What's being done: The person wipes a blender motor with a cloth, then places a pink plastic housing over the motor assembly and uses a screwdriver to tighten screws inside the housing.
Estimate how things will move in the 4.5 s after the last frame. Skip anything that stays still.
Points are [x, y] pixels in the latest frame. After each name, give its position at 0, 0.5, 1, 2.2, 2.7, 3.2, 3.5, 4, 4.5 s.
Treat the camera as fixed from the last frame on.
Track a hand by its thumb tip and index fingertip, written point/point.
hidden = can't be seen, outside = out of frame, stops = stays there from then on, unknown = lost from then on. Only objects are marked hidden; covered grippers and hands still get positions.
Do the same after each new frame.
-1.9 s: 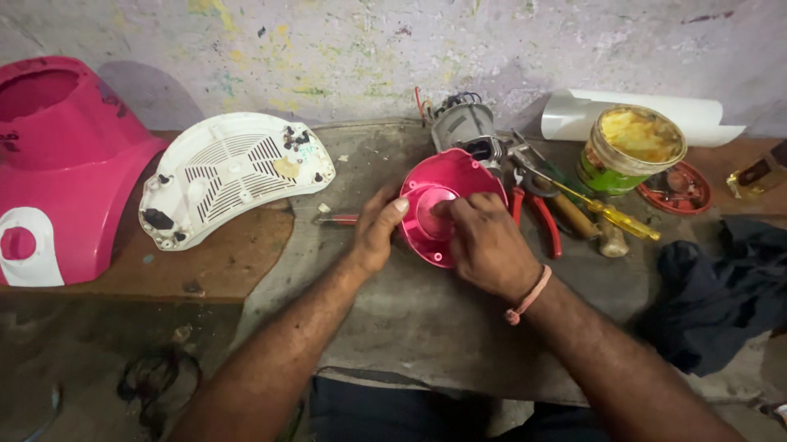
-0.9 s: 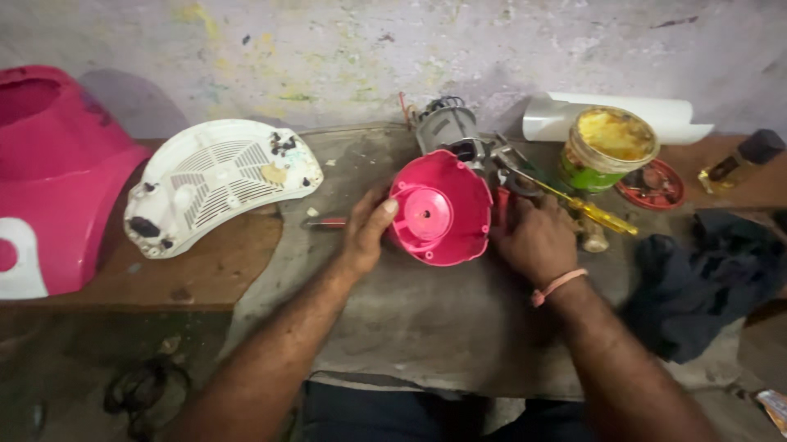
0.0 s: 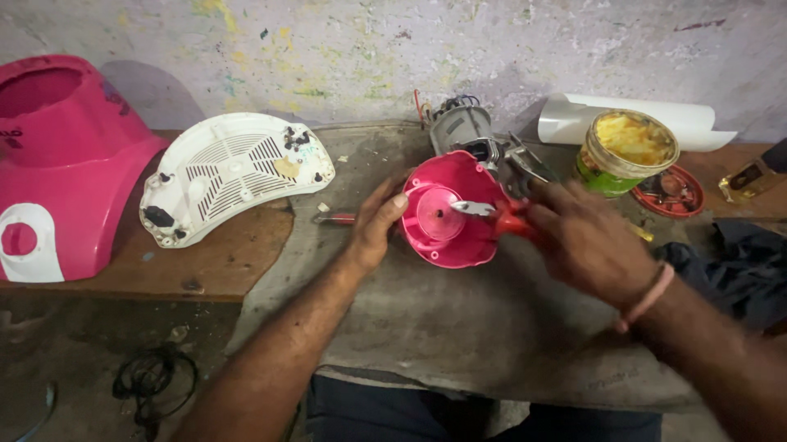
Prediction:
red-handled cutting pliers: [513, 221] [485, 184] [484, 187] [510, 208] [586, 183] [564, 222] [568, 246] [584, 251] [584, 251]
right hand: [530, 236]/[518, 212] [511, 217]/[493, 175] [506, 219]/[501, 181] [513, 227]/[520, 231] [576, 193]/[573, 195] [570, 255]/[578, 236] [568, 278]/[584, 252] [422, 301]/[430, 216] [593, 196]/[603, 190]

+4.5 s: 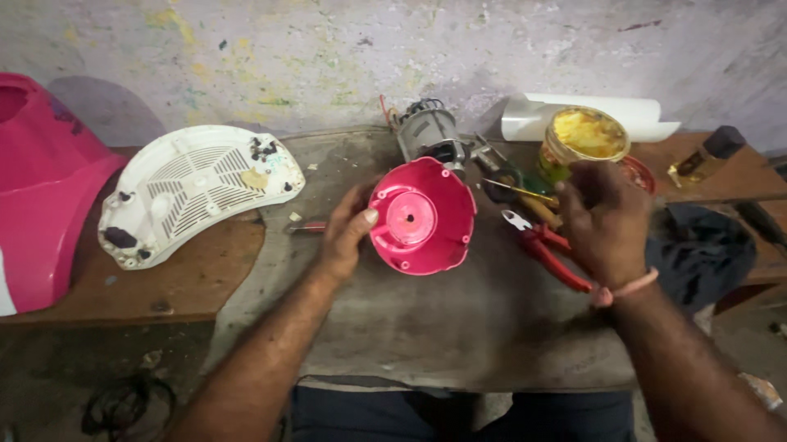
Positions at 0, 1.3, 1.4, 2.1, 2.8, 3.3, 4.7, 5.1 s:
yellow-handled screwdriver: [548, 199] [519, 248] [517, 241] [513, 218] [516, 245] [515, 235] [514, 243] [499, 268]
left hand: [373, 217]/[382, 181] [413, 268]/[371, 177] stops
right hand: [554, 191]/[562, 184] [457, 244]/[450, 226] [456, 239]/[449, 220] [451, 238]/[444, 231] [447, 252]/[445, 238] [446, 244]/[442, 236] [449, 247]/[444, 231] [442, 260]/[436, 238]

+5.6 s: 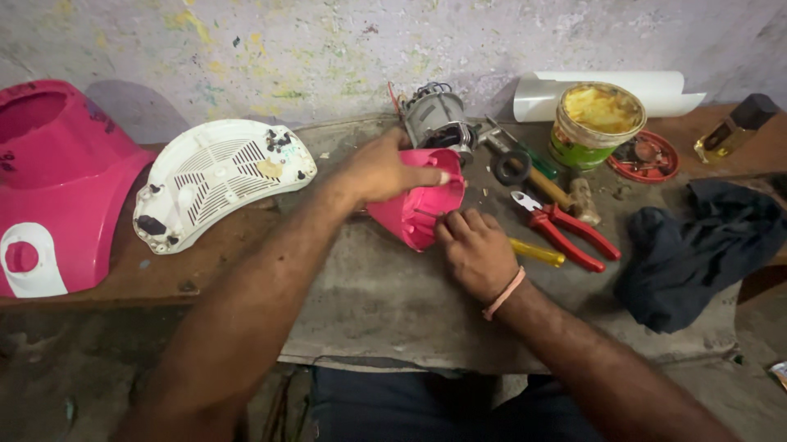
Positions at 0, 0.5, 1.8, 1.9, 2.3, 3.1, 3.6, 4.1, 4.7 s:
small pink plastic cup housing: [418, 198] [425, 203] [425, 202] [424, 201] [425, 201] [424, 198] [426, 200] [429, 195] [434, 208]
yellow-handled screwdriver: [504, 242] [526, 226] [515, 241] [515, 233] [525, 205] [513, 233] [517, 239] [578, 229] [566, 159]
left hand: [439, 180]/[406, 142] [421, 247]/[386, 164] [422, 246]/[385, 165] [423, 246]/[386, 166] [428, 247]/[387, 164] [426, 245]/[386, 163] [426, 246]/[386, 164] [431, 244]/[387, 159] [429, 258]/[425, 207]
right hand: [450, 251]/[441, 228] [459, 232]/[458, 212] [451, 236]/[450, 223] [450, 232]/[448, 221] [453, 218]/[460, 215] [448, 235]/[445, 217] [450, 232]/[450, 219] [508, 188]/[504, 181] [558, 154]/[569, 141]

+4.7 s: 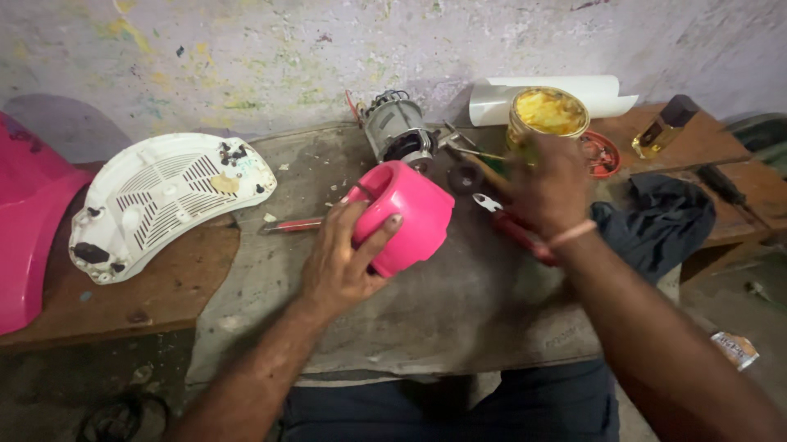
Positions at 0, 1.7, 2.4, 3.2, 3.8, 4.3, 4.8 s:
small pink plastic cup housing: [401, 217] [383, 217] [384, 211] stops
dark navy cloth: [652, 223] [440, 271] [415, 263] [414, 243] [417, 259] [415, 255] [420, 249]
left hand: [399, 267]/[392, 217] [368, 234]/[341, 176] [364, 226]/[349, 173] [371, 232]/[353, 175] [367, 225]/[352, 172] [366, 224]/[352, 171] [370, 232]/[355, 174]
right hand: [516, 159]/[525, 146] [446, 248]/[441, 231] [378, 299]/[387, 264] [358, 284]/[373, 250] [370, 284]/[379, 255] [374, 293]/[385, 258] [398, 260]/[397, 248]

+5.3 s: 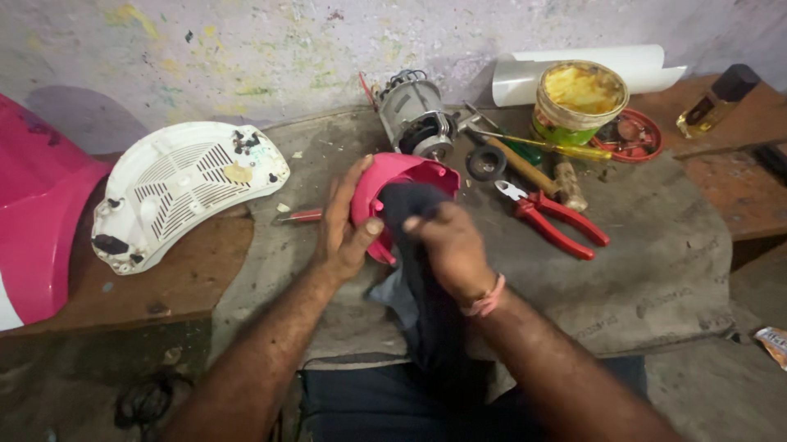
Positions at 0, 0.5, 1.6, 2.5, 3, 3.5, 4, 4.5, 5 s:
dark navy cloth: [427, 270] [424, 270] [427, 279] [422, 280] [440, 282] [427, 289] [431, 289] [432, 304] [429, 307]
right hand: [411, 230]/[401, 214] [364, 302]/[374, 256] [396, 272]/[402, 270] [383, 282]/[405, 267] [404, 278]/[426, 240] [400, 291]/[411, 252] [404, 291]/[410, 269] [393, 288]/[405, 254] [391, 294]/[399, 239]

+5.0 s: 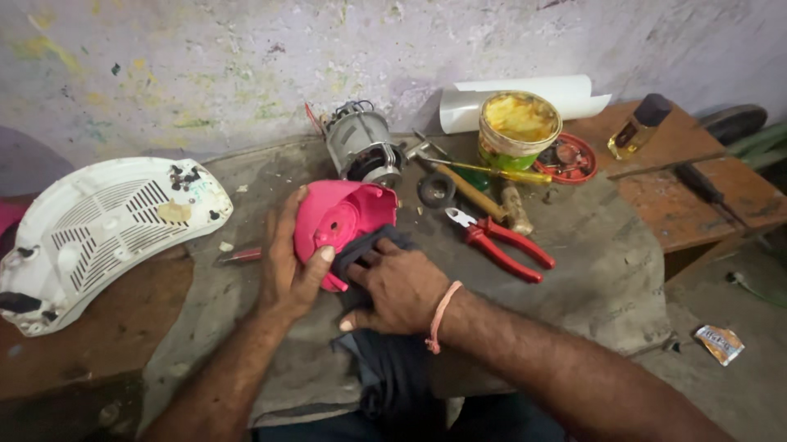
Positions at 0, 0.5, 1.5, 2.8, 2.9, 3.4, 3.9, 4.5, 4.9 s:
small pink plastic cup housing: [344, 228] [339, 229] [345, 221] [333, 231] [332, 232] [323, 233] stops
dark navy cloth: [387, 338] [407, 334] [392, 325] [441, 297] [439, 296] [511, 290] [408, 368] [481, 358] [427, 307]
left hand: [331, 245]/[301, 188] [329, 244]/[292, 187] [340, 244]/[298, 182] [351, 198]/[318, 153] [356, 210]/[329, 167] [445, 364]/[439, 341] [420, 308]/[436, 324] [427, 294]/[412, 278] [357, 193]/[320, 152]
right hand: [347, 328]/[353, 268] [426, 291]/[417, 278] [382, 306]/[370, 277] [522, 243]/[479, 222] [523, 238]/[475, 219] [556, 259]/[535, 241] [617, 295]/[569, 219] [529, 361]/[508, 336] [398, 290]/[416, 252]

